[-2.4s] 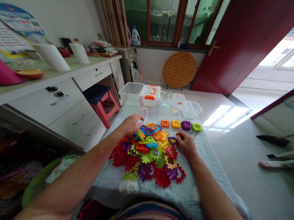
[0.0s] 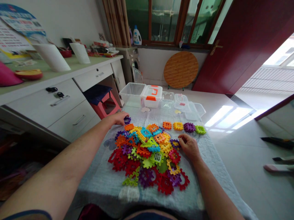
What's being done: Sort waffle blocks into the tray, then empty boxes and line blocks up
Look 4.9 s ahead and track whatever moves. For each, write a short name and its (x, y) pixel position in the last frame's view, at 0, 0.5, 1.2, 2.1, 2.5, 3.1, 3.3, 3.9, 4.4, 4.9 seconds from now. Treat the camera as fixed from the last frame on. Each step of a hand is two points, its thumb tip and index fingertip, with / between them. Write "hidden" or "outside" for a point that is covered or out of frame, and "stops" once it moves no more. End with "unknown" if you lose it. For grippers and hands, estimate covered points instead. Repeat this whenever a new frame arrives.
dark purple waffle block: hidden hidden hidden (161, 130) (161, 130) (160, 130) (162, 131) (169, 148) stops
light blue solid waffle block: (146, 133) (146, 133) (146, 133) (154, 139) (152, 142) (152, 142) (152, 142) (154, 143) (153, 144) (156, 146)
left hand: (123, 125)/(128, 119) (122, 123)/(127, 118) (148, 123)/(152, 119) (151, 136)/(154, 137) (156, 133)/(157, 134) (156, 128)/(159, 130) (160, 131)/(162, 131) (151, 149)/(156, 142) (153, 152)/(156, 142) (153, 153)/(158, 148)

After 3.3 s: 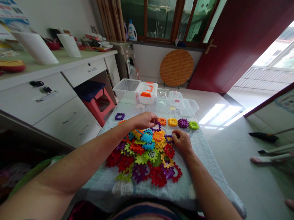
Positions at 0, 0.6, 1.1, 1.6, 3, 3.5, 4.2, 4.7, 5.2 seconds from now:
dark purple waffle block: (156, 126) (162, 136) stops
light blue solid waffle block: (147, 138) (149, 138) (147, 139) (150, 141) (149, 142) (152, 141) (156, 142) (152, 116) (150, 121)
left hand: (155, 126)/(156, 127) (145, 144)/(151, 137) (147, 147)/(151, 137) (148, 148)/(152, 143) (144, 148)/(154, 136) (149, 146)/(157, 135) (152, 147)/(155, 139) (151, 122)/(152, 115) (147, 125)/(147, 120)

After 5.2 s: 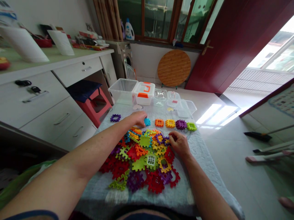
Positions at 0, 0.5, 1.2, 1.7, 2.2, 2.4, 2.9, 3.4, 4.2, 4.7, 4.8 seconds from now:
yellow waffle block: hidden hidden hidden hidden (139, 131) (139, 129) (139, 125) stops
left hand: (144, 126)/(144, 122) (146, 126)/(148, 121) (149, 127)/(150, 121) (138, 128)/(137, 126) (138, 132)/(141, 127) (138, 127)/(140, 128) (135, 127)/(142, 123) (126, 130)/(133, 127) (125, 132)/(131, 122) (139, 129)/(147, 116) (139, 131)/(147, 117)

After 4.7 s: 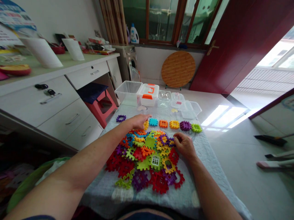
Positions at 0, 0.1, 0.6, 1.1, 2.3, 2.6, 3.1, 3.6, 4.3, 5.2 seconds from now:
dark purple waffle block: (164, 139) (164, 139) (164, 139) (164, 139) (164, 139) (164, 139) (164, 139) (164, 139) (164, 138) (175, 134)
yellow waffle block: (146, 125) (145, 125) (146, 126) (146, 126) (145, 125) (152, 115) (178, 122) (177, 123) stops
left hand: (143, 129)/(151, 117) (143, 131)/(151, 118) (144, 131)/(153, 118) (143, 131)/(154, 119) (142, 131)/(144, 126) (150, 121)/(154, 114) (176, 127)/(175, 121) (175, 127)/(176, 118) (120, 135)/(119, 129) (116, 135)/(117, 133)
right hand: (175, 138)/(173, 139) (175, 138)/(174, 139) (177, 137)/(175, 139) (179, 137)/(177, 138) (178, 137)/(177, 138) (178, 137)/(176, 139) (179, 136)/(176, 138) (179, 136)/(176, 138) (162, 144)/(166, 133) (175, 140)/(174, 130)

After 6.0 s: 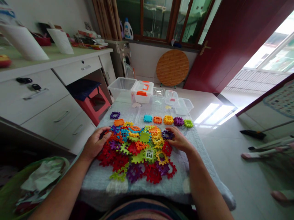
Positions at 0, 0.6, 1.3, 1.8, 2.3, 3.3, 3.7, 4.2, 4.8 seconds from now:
dark purple waffle block: (167, 134) (160, 130) (152, 134) (154, 135) (157, 133) (158, 131) (148, 123) (114, 112) (115, 112)
left hand: (110, 133)/(111, 130) (112, 133)/(112, 129) (145, 139)/(147, 127) (152, 139)/(153, 133) (153, 136)/(158, 130) (156, 136)/(159, 128) (148, 128)/(150, 120) (111, 116)/(115, 109) unknown
right hand: (167, 140)/(165, 130) (160, 136)/(160, 125) (156, 140)/(152, 125) (165, 132)/(164, 125) (161, 136)/(160, 131) (161, 132)/(161, 128) (165, 129)/(165, 127) stops

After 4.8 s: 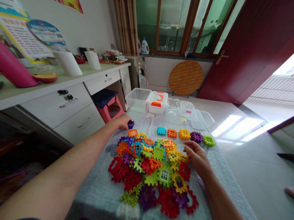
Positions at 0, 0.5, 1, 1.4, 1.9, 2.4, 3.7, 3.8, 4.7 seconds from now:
orange solid waffle block: (133, 133) (133, 133) (133, 133) (133, 133) (132, 134) (141, 127) (152, 141) (152, 141) (164, 130)

